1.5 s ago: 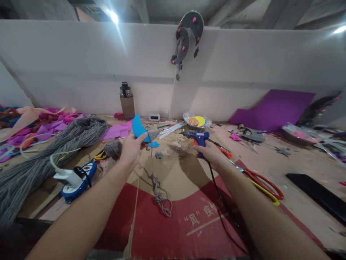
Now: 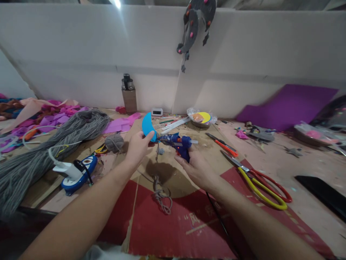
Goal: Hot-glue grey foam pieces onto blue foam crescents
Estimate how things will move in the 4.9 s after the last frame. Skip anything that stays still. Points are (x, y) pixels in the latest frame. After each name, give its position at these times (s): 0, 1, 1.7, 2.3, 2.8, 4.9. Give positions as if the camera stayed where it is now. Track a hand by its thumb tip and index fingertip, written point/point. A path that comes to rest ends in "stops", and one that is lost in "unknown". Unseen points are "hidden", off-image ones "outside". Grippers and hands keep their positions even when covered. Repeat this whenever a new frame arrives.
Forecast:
blue foam crescent partly wrapped in grey yarn: (149, 129) (154, 130) (154, 131) (152, 129) (149, 127) (122, 119)
blue hot glue gun: (181, 144) (186, 140) (186, 141) (184, 142) (182, 144) (206, 149)
grey yarn strand: (159, 195) (160, 194) (160, 194) (160, 194) (160, 194) (166, 191)
left hand: (155, 131)/(154, 136) (161, 133)/(159, 137) (161, 133)/(159, 137) (159, 132)/(158, 136) (156, 130)/(155, 134) (130, 118)/(127, 122)
right hand: (176, 154)/(175, 144) (179, 151)/(177, 141) (179, 152)/(178, 140) (178, 153)/(176, 141) (177, 155)/(175, 145) (165, 179)/(161, 184)

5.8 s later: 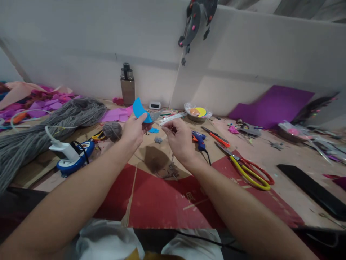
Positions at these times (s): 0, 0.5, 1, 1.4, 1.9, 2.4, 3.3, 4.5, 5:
blue foam crescent partly wrapped in grey yarn: (141, 112) (152, 115) (162, 120) (164, 118) (164, 119) (165, 121) (163, 119) (164, 130) (163, 130)
grey yarn strand: (172, 165) (176, 165) (178, 159) (177, 160) (179, 158) (181, 160) (178, 157) (178, 164) (176, 164)
left hand: (147, 113)/(145, 115) (159, 117)/(157, 122) (171, 123)/(167, 127) (171, 122)/(169, 127) (173, 130)/(170, 129) (172, 134)/(169, 131) (171, 128)/(170, 125) (165, 120)/(162, 122) (159, 112)/(162, 122)
right hand: (164, 127)/(164, 129) (166, 123)/(167, 130) (169, 121)/(173, 127) (172, 118)/(175, 124) (172, 117)/(172, 124) (170, 118)/(174, 127) (171, 120)/(171, 115) (168, 123)/(171, 129) (167, 124)/(170, 129)

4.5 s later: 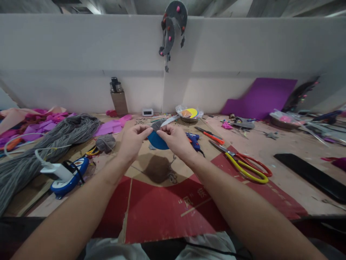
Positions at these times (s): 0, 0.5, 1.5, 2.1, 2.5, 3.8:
blue foam crescent partly wrapped in grey yarn: (155, 137) (154, 138) (146, 136) (147, 137) (138, 134) (113, 121)
grey yarn strand: (172, 170) (171, 170) (170, 168) (170, 167) (170, 169) (151, 209)
left hand: (153, 128)/(152, 130) (146, 122)/(152, 130) (152, 128)/(151, 128) (153, 128)/(152, 131) (141, 122)/(141, 124) (114, 113)/(114, 114)
right hand: (157, 131)/(162, 136) (157, 131)/(161, 136) (159, 123)/(159, 127) (167, 118)/(160, 130) (152, 136)/(154, 135) (155, 176)/(155, 169)

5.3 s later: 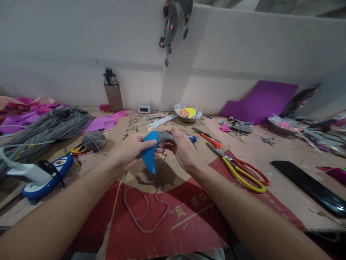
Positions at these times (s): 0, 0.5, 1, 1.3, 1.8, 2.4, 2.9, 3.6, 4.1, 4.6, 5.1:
blue foam crescent partly wrapped in grey yarn: (151, 143) (144, 139) (150, 146) (150, 148) (143, 141) (138, 133) (127, 127) (144, 135) (137, 132) (133, 130) (134, 131)
blue hot glue gun: (192, 139) (192, 139) (192, 139) (192, 139) (192, 139) (192, 139) (192, 139) (192, 139) (192, 139) (184, 138) (186, 119)
grey yarn strand: (159, 194) (156, 192) (156, 195) (156, 196) (157, 191) (158, 189) (159, 196) (160, 187) (161, 185) (155, 177) (153, 177)
left hand: (159, 142)/(161, 141) (151, 136)/(153, 134) (160, 146)/(158, 148) (158, 151)/(158, 151) (151, 138)/(151, 137) (142, 129)/(144, 126) (130, 122)/(132, 117) (148, 135)/(149, 132) (141, 130)/(142, 127) (140, 128)/(137, 125) (142, 129)/(137, 127)
right hand: (169, 128)/(163, 136) (161, 138)/(163, 135) (159, 144)/(157, 144) (160, 144)/(158, 146) (168, 133)/(168, 133) (152, 146)/(150, 150) (145, 176)/(150, 186) (151, 146)/(150, 139) (156, 146)/(157, 152) (183, 145)/(187, 142) (176, 130)/(178, 128)

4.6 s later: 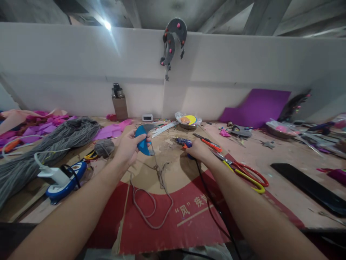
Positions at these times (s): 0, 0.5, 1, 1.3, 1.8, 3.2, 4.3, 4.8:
blue hot glue gun: (186, 144) (187, 126) (172, 135) (170, 136) (169, 138) (174, 135) stops
left hand: (147, 135)/(144, 132) (148, 136)/(144, 134) (150, 140)/(145, 138) (151, 140)/(146, 139) (150, 140)/(146, 139) (153, 143)/(149, 140) (151, 139)/(147, 137) (151, 139)/(147, 137)
right hand: (186, 150)/(189, 147) (179, 136)/(180, 134) (167, 145)/(166, 142) (167, 146)/(164, 140) (167, 148)/(164, 140) (170, 143)/(169, 137) (168, 147)/(166, 140) (169, 146)/(166, 139)

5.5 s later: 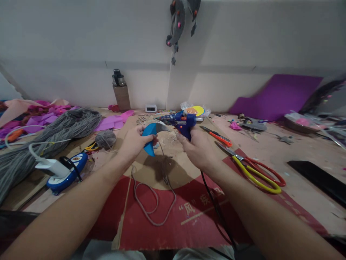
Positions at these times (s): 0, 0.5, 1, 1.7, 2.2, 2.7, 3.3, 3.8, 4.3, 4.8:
blue foam crescent partly wrapped in grey yarn: (149, 134) (145, 132) (141, 130) (145, 133) (148, 136) (151, 134) (151, 133) (153, 136) (161, 145) (162, 146)
blue hot glue gun: (185, 122) (177, 128) (179, 127) (176, 130) (182, 124) (186, 132) (193, 138) (193, 138) hidden hidden
grey yarn strand: (165, 178) (165, 176) (165, 174) (165, 176) (166, 178) (164, 173) (171, 179) (179, 186) (176, 180) (177, 181)
left hand: (157, 136)/(153, 132) (152, 132)/(148, 129) (150, 130)/(146, 128) (153, 134)/(149, 130) (157, 137)/(152, 134) (157, 136)/(155, 132) (157, 134)/(156, 131) (161, 137)/(157, 133) (169, 148)/(165, 142) (171, 151)/(168, 147)
right hand: (179, 133)/(178, 132) (172, 139)/(170, 132) (175, 138)/(175, 137) (173, 140)/(170, 133) (177, 136)/(179, 136) (183, 135)/(189, 139) (162, 144)/(166, 138) (167, 138)/(166, 144) (172, 132)/(173, 138) (174, 133)/(178, 137)

